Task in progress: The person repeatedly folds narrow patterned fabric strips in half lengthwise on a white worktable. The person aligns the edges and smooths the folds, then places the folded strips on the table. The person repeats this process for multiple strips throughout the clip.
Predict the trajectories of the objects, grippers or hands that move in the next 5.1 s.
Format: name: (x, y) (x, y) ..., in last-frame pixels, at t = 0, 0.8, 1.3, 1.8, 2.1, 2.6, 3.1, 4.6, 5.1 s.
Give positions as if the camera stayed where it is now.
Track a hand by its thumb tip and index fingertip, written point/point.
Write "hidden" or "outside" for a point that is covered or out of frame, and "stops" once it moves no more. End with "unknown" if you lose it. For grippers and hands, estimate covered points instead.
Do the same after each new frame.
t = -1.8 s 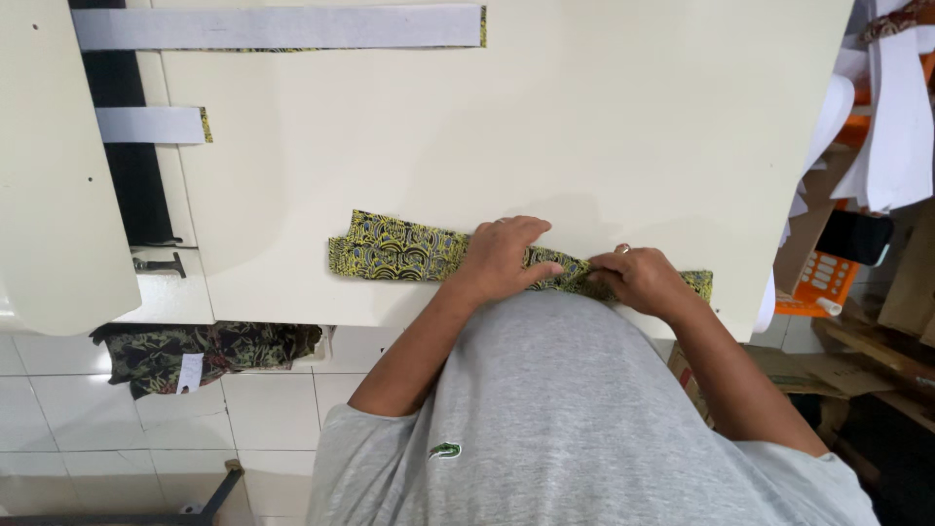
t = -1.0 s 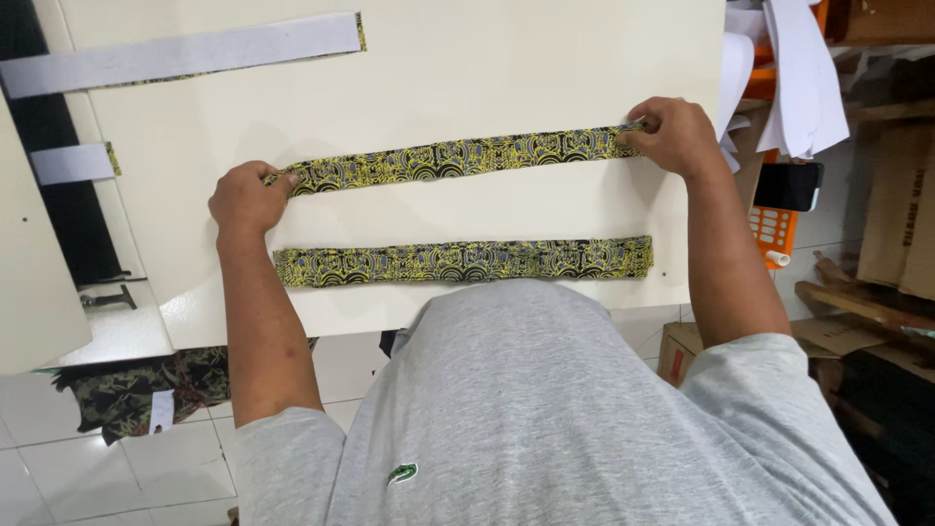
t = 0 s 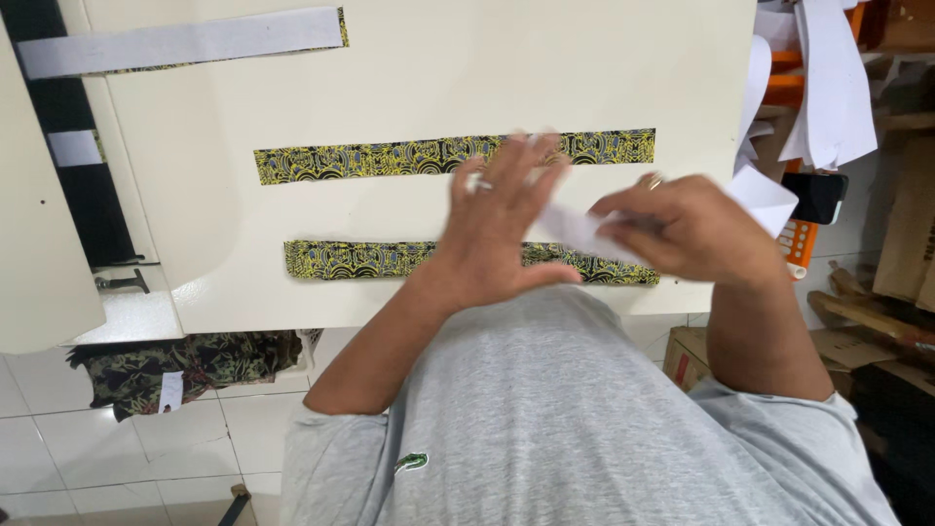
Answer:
yellow-black patterned fabric strip: (453, 155) (453, 155) (453, 155) (453, 155) (453, 155) (458, 160) (288, 143) (77, 94) (77, 94)
white interfacing strip: (643, 226) (450, 156) (448, 140) (458, 137) (472, 131) (452, 141) (265, 127) (103, 80) (103, 80)
yellow-black patterned fabric strip: hidden hidden hidden hidden hidden hidden hidden (443, 244) (469, 244)
left hand: (557, 260)/(536, 185) (287, 159)/(278, 154) (291, 161)/(277, 160) (294, 159)/(272, 162) (289, 162)/(269, 164) (305, 169)/(296, 157) (248, 120)/(172, 129) (344, 160)/(299, 138) (489, 212)/(472, 173)
right hand: (621, 238)/(610, 219) (643, 148)/(648, 141) (641, 137)/(663, 128) (650, 137)/(668, 124) (660, 138)/(674, 130) (654, 151)/(642, 147) (520, 162)/(524, 132) (497, 181)/(510, 174) (523, 235)/(521, 228)

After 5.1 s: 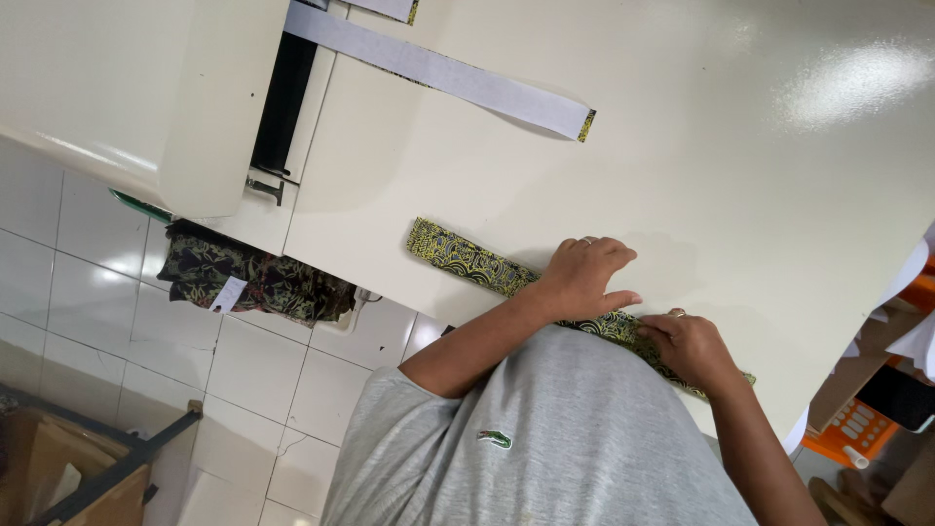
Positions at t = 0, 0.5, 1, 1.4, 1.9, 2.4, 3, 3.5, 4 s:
yellow-black patterned fabric strip: (584, 314) (623, 311) (594, 210) (607, 206) stops
yellow-black patterned fabric strip: hidden hidden (581, 302) (581, 308) (567, 303) (557, 301) (558, 302) (557, 300) (574, 299)
left hand: (634, 302)/(630, 256) (533, 281)/(521, 267) (446, 158)/(428, 141) (532, 276)/(517, 244) (508, 263)/(496, 258) (437, 257)/(446, 250) (398, 238)/(405, 246) (421, 217)/(408, 211) (489, 218)/(480, 207)
right hand: (643, 331)/(641, 323) (726, 333)/(718, 331) (734, 260)/(753, 251) (666, 353)/(690, 364) (655, 361)/(684, 375) (653, 360)/(684, 375) (656, 362)/(685, 377) (685, 351)/(700, 361) (867, 314)/(881, 323)

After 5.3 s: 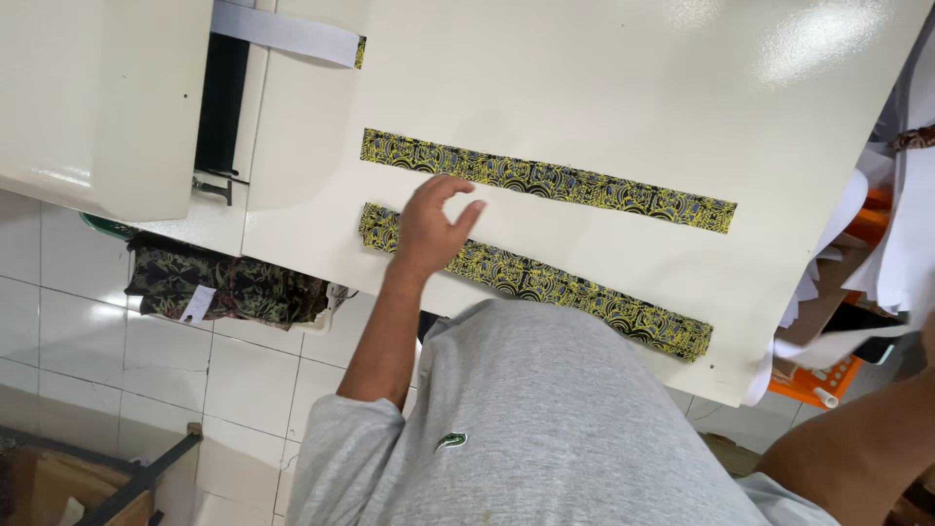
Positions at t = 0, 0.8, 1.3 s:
white interfacing strip: (833, 348) (529, 188) (556, 157)
left hand: (489, 206)/(475, 187) (368, 148)/(362, 144) (391, 122)/(375, 123)
right hand: (885, 274)/(881, 260) (699, 228)/(706, 225) (719, 184)/(738, 179)

